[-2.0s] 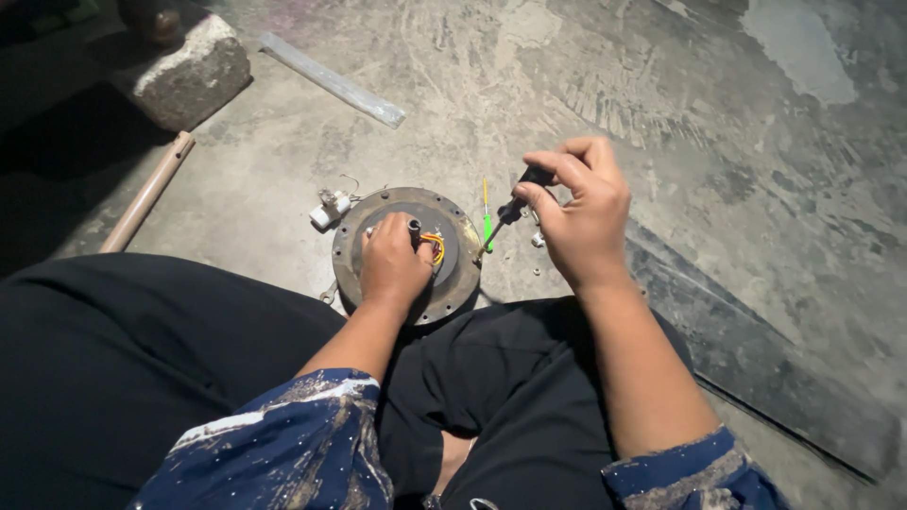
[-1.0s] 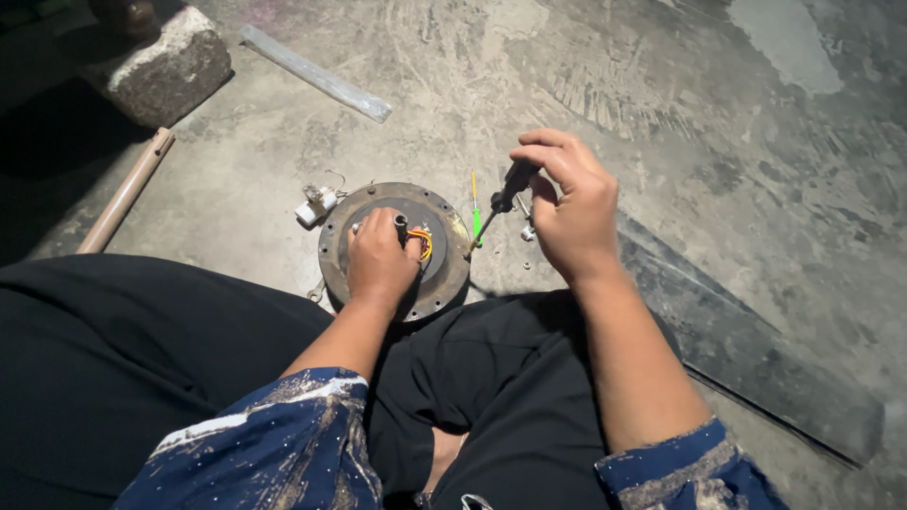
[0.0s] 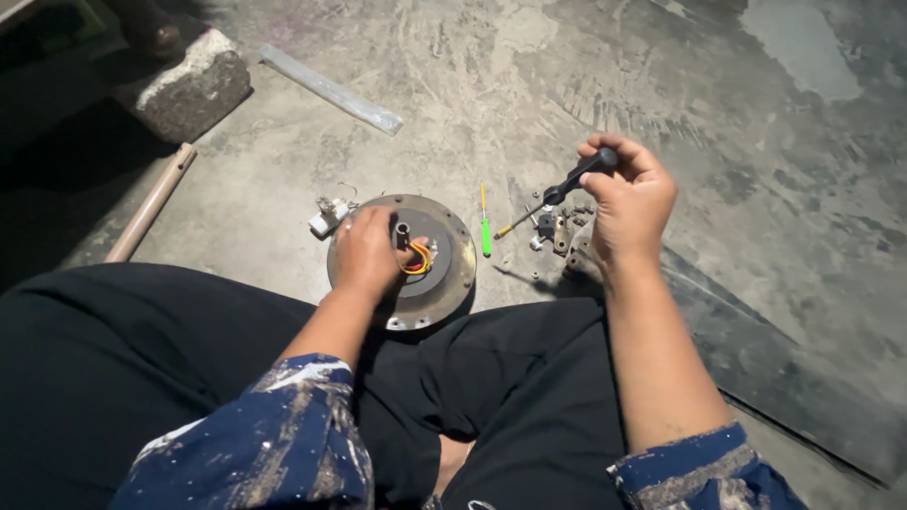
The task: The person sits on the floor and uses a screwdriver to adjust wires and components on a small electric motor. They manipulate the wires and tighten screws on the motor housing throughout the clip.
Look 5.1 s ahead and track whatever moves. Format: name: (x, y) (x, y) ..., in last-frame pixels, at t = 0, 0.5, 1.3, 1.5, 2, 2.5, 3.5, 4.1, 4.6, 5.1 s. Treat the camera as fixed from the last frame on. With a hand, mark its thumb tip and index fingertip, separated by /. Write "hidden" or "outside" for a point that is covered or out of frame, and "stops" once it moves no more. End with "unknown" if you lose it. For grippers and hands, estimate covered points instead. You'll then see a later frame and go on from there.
black-handled screwdriver: (556, 194) (540, 190) (516, 204) (514, 203) (508, 200) (514, 198) (486, 208) (502, 205) stops
left hand: (417, 252)/(391, 211) (404, 267)/(396, 213) (411, 269)/(409, 220) stops
right hand: (588, 179)/(601, 140) (568, 172)/(586, 139) (539, 181)/(548, 147) (537, 181)/(544, 146) (530, 181)/(535, 146) (541, 179)/(546, 145) (493, 201)/(482, 157) (516, 188)/(511, 157) (533, 185)/(515, 152) (546, 198)/(508, 169)

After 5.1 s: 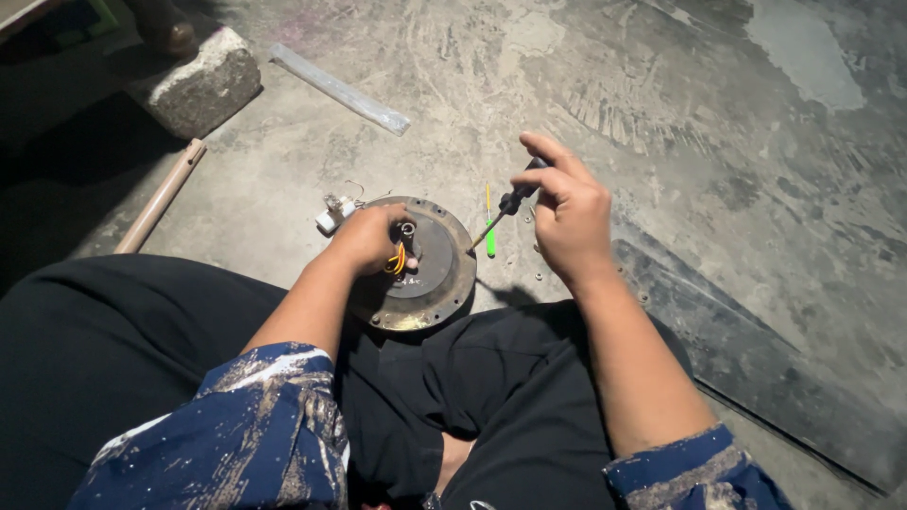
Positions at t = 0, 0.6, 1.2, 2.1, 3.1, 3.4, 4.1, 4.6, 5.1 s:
black-handled screwdriver: (510, 203) (505, 210) (504, 208) (491, 209) (502, 203) (494, 209) (509, 206) (519, 203) (522, 205)
right hand: (551, 200)/(514, 169) (505, 190)/(517, 159) (505, 187)/(518, 150) (485, 197)/(490, 147) (497, 165)/(518, 149) (495, 192)/(505, 158) (521, 185)/(531, 148) (537, 175)/(548, 146) (543, 175)/(554, 151)

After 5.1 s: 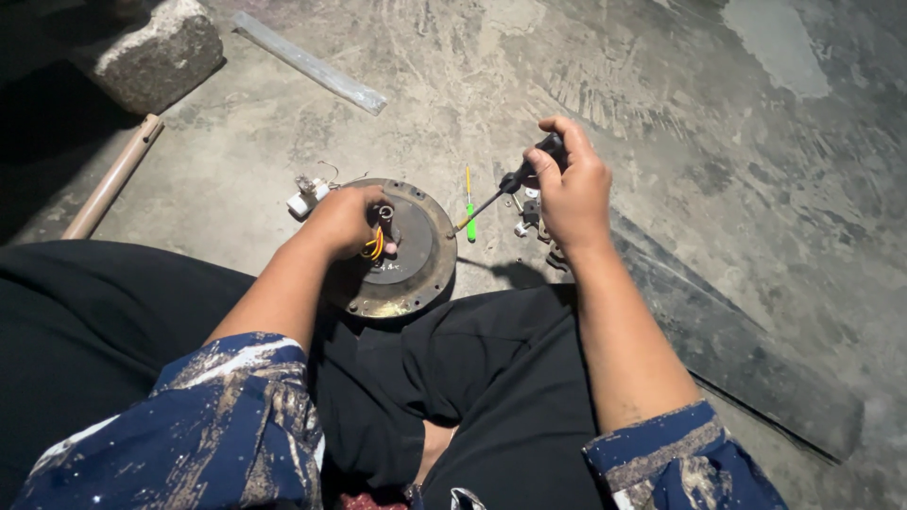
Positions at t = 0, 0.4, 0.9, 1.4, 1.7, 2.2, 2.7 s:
black-handled screwdriver: (510, 183) (508, 184) (508, 184) (490, 185) (475, 183) stops
right hand: (532, 151)/(544, 125) (529, 154)/(540, 128) (529, 155)/(539, 130) (511, 160)/(510, 107) (488, 180)/(481, 121) (486, 172)/(502, 129) (488, 164)/(482, 127)

